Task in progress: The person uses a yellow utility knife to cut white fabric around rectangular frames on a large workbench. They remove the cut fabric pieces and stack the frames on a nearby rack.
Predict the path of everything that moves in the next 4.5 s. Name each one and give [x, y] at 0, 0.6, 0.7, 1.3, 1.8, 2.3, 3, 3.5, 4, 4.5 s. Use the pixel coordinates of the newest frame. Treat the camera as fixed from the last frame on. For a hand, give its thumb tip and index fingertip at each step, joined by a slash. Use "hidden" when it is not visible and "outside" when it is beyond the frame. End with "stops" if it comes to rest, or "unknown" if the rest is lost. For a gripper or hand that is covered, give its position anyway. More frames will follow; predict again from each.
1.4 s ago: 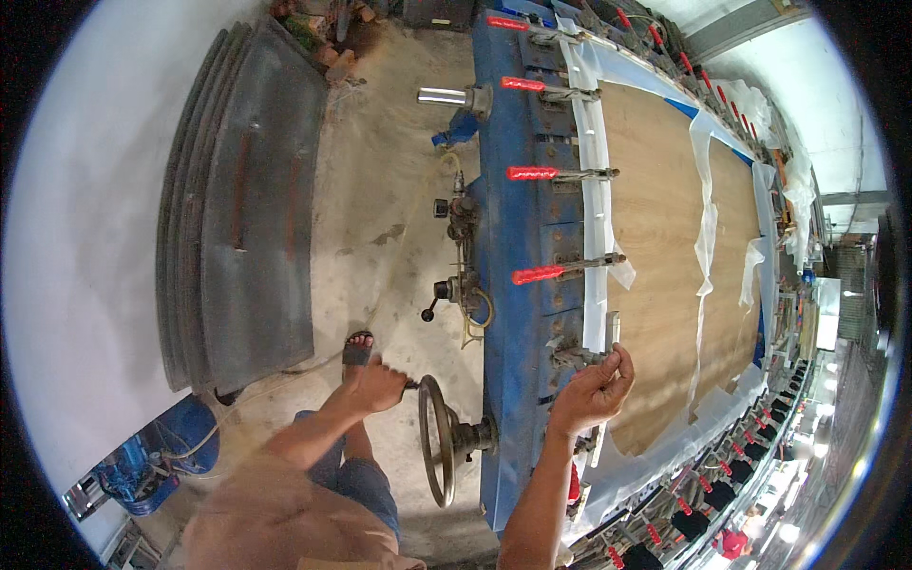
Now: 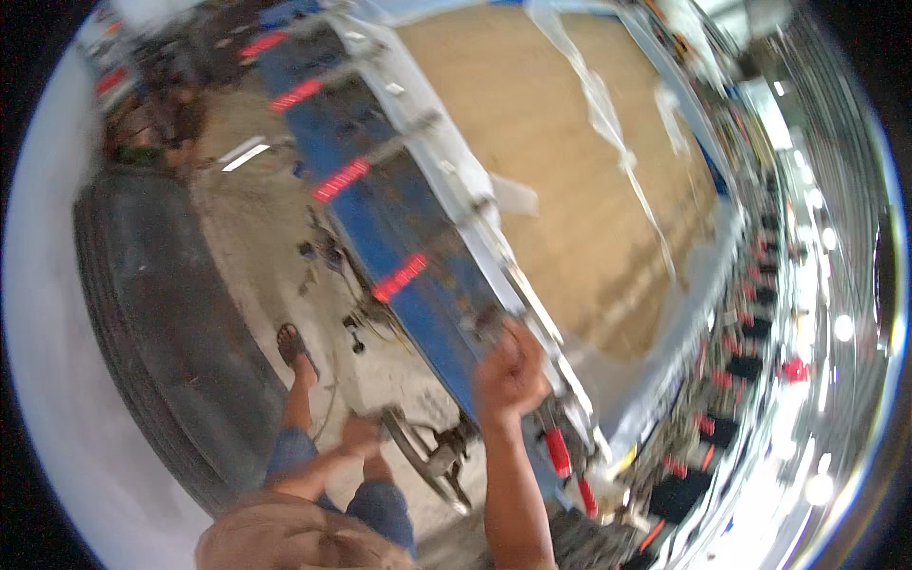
red-handled toggle clamp: [406, 272] [406, 272] [406, 272] [406, 272] [406, 272] [406, 272] [406, 272] [407, 273] [433, 280] [433, 280]
red-handled toggle clamp: [304, 91] [304, 91] [304, 91] [304, 91] [304, 91] [304, 91] [304, 91] [304, 91] [296, 87] [316, 60]
left hand: [406, 463]/[390, 455] [400, 487]/[399, 468] [423, 481]/[421, 463] [360, 436]/[354, 417] [359, 450]/[354, 441] [342, 397]/[359, 393] [192, 378]/[190, 377] [166, 261]/[175, 269] [308, 128]/[300, 149] [337, 115]/[307, 123]
right hand: [504, 338]/[502, 326] [454, 319]/[472, 308] [453, 319]/[470, 307] [460, 318]/[475, 309] [456, 316]/[469, 307] [456, 323]/[467, 305] [496, 341]/[504, 329] [441, 261]/[417, 278] [470, 305]/[418, 278] [353, 222]/[335, 239]

